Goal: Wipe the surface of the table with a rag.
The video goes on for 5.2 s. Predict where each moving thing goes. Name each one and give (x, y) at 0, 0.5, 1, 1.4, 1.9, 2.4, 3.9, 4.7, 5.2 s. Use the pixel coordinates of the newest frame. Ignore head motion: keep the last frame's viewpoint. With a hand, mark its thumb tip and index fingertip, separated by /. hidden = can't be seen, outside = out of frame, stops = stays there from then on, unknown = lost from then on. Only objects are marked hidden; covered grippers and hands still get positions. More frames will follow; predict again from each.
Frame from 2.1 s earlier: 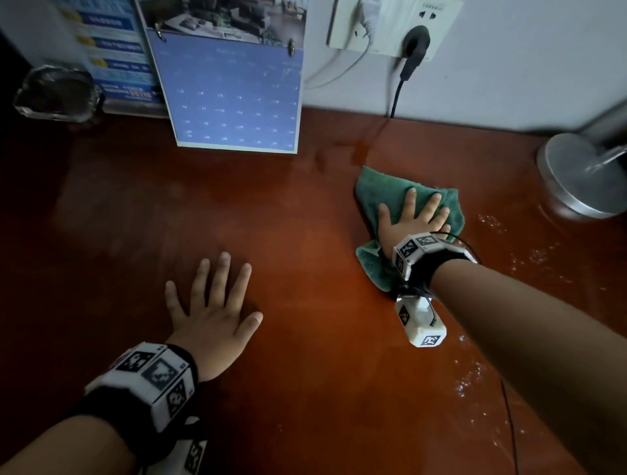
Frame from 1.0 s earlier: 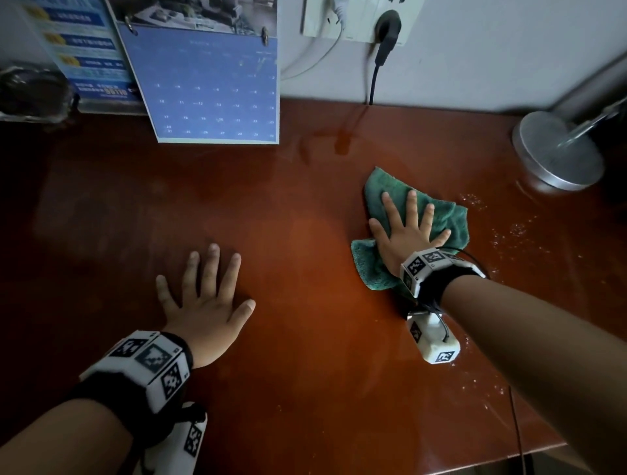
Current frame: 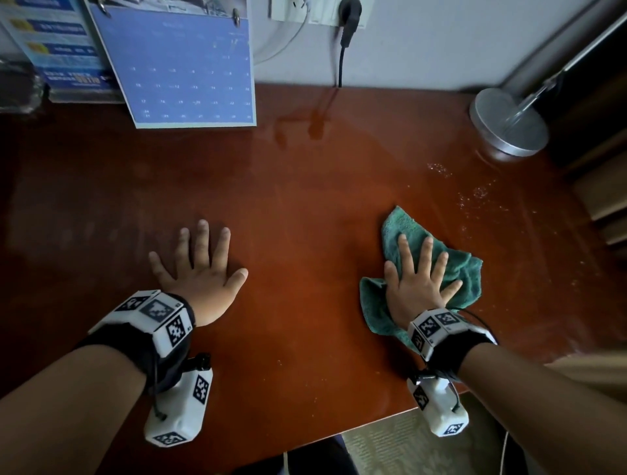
green rag: (417, 272) (426, 299) (429, 330) (366, 338) (283, 359) (327, 357) (377, 293) (367, 277) (435, 297)
left hand: (247, 266)/(226, 229) (248, 267)/(225, 229) (247, 266)/(225, 230) (246, 267)/(225, 229) (246, 267)/(226, 229) (246, 266)/(224, 228) (252, 257)/(228, 231) (254, 259)/(229, 229) (324, 233)/(304, 200)
right hand: (389, 260)/(403, 234) (392, 290)/(406, 259) (405, 330)/(407, 290) (342, 337)/(327, 296) (243, 380)/(236, 341) (315, 400)/(297, 356) (356, 288)/(328, 263) (331, 279)/(326, 245) (405, 292)/(403, 256)

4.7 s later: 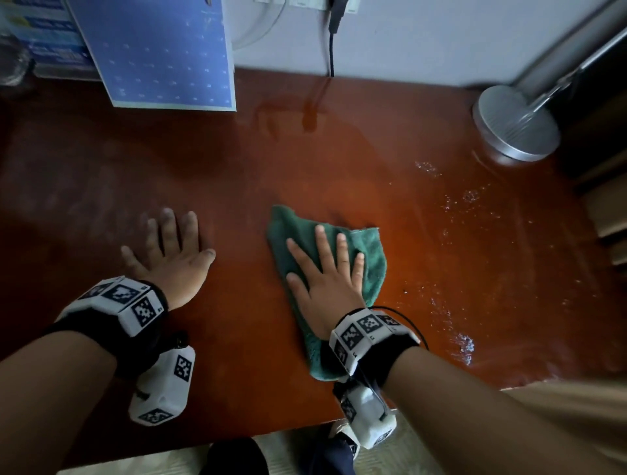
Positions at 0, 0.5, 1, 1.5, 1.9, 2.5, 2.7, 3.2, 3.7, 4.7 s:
green rag: (326, 274) (395, 302) (435, 332) (448, 320) (444, 298) (425, 256) (414, 240) (396, 202) (392, 165) (397, 142)
left hand: (212, 245)/(192, 213) (284, 224)/(268, 188) (342, 232)/(326, 202) (343, 235)/(324, 204) (342, 237)/(323, 204) (343, 236)/(323, 204) (342, 235)/(323, 204) (343, 230)/(325, 201) (346, 232)/(324, 201) (392, 201)/(358, 175)
right hand: (288, 272)/(288, 238) (362, 293)/(368, 256) (413, 351)/(397, 312) (446, 348)/(418, 322) (454, 321)/(423, 309) (435, 274)/(407, 273) (420, 258)/(392, 258) (392, 221)/(365, 210) (380, 174)/(358, 159) (377, 141)/(367, 121)

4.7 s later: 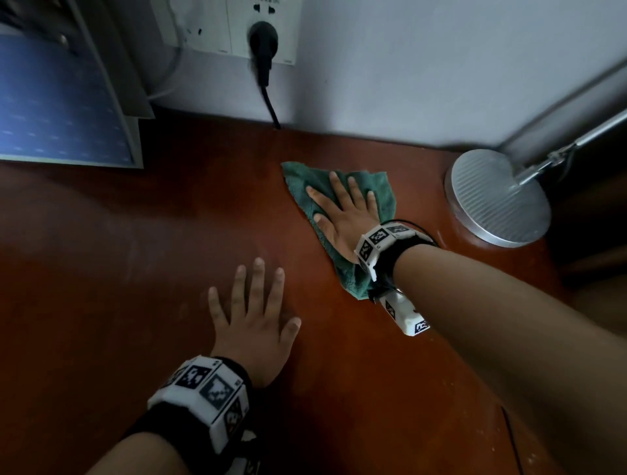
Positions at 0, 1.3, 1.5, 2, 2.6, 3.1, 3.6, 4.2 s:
green rag: (343, 214) (422, 267) (430, 279) (445, 320) (467, 361) (484, 415) (495, 474) outside
left hand: (299, 315)/(274, 264) (301, 313)/(279, 266) (301, 313)/(279, 266) (301, 310)/(279, 265) (381, 360)/(368, 309) stops
right hand: (317, 212)/(311, 185) (386, 245)/(407, 222) (396, 257)/(416, 234) (415, 291)/(438, 268) (436, 332)/(460, 304) (449, 382)/(481, 352) (459, 449)/(483, 406) outside/(449, 445)

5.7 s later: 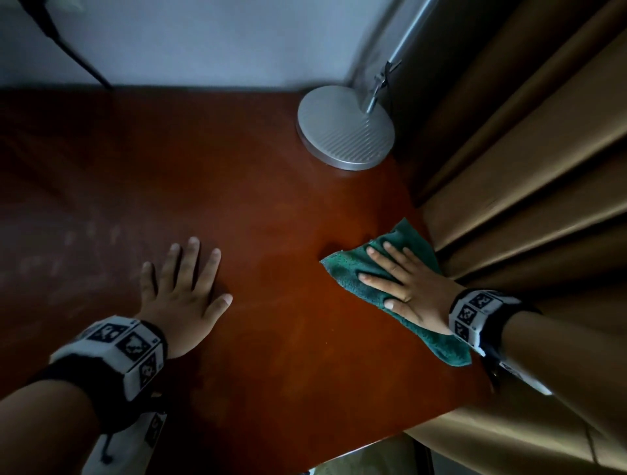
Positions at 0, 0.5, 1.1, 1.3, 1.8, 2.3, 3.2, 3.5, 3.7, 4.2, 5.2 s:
green rag: (397, 279) (349, 301) (348, 268) (350, 235) (376, 209) (386, 212) (425, 298) (438, 330) (450, 350) (448, 383) (362, 451)
left hand: (236, 286)/(210, 244) (230, 290)/(205, 245) (227, 291)/(206, 245) (228, 300)/(207, 264) (226, 295)/(202, 248) (228, 292)/(206, 245) (230, 292)/(213, 246) (230, 293)/(214, 248) (231, 293)/(215, 249) (231, 293)/(216, 250) (143, 354)/(159, 303)
right hand: (378, 295)/(358, 267) (326, 329)/(300, 300) (340, 294)/(313, 273) (334, 255)/(314, 230) (352, 211)/(346, 184) (360, 203)/(373, 177) (401, 280)/(427, 254) (416, 311)/(444, 287) (428, 334)/(458, 311) (447, 374)/(475, 370) (414, 416)/(409, 433)

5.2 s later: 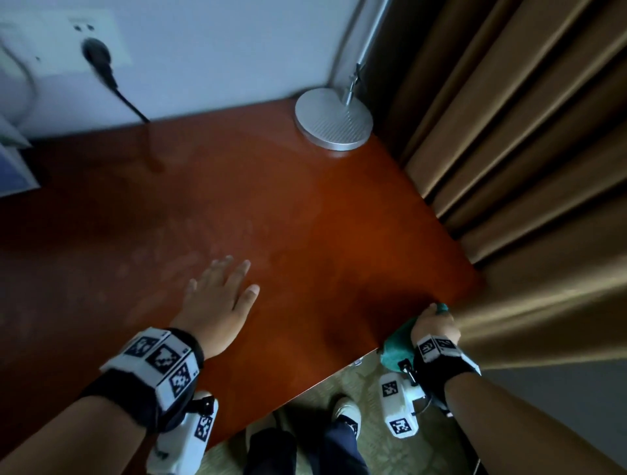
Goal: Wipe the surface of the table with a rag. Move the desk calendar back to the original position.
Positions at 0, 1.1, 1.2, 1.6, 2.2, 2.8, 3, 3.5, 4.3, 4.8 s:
green rag: (404, 341) (115, 345) (71, 358) outside outside outside outside outside stops
left hand: (254, 282)/(247, 255) (56, 449)/outside outside outside unknown
right hand: (434, 303)/(433, 321) outside outside outside unknown

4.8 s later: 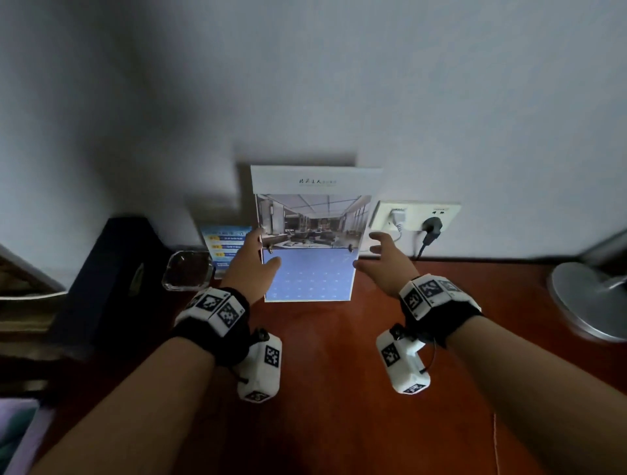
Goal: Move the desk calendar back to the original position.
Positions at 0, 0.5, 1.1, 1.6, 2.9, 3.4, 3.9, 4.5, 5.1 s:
blue and white desk calendar: (312, 235) (312, 234) (317, 245) (340, 253) (541, 246) (566, 239) (558, 238) (554, 235) (550, 233)
left hand: (277, 254)/(265, 225) (258, 239)/(261, 231) (262, 244)/(264, 247) (282, 250)/(287, 257) (490, 238)/(489, 245) (520, 231)/(516, 241) (514, 230)/(512, 238) (517, 231)/(506, 229) (507, 247)/(492, 233)
right hand: (355, 259)/(370, 231) (360, 237)/(360, 229) (358, 238)/(370, 241) (388, 245)/(401, 249) (589, 241)/(601, 249) (609, 235)/(619, 242) (597, 234)/(608, 241) (588, 239)/(588, 230) (590, 255)/(588, 239)

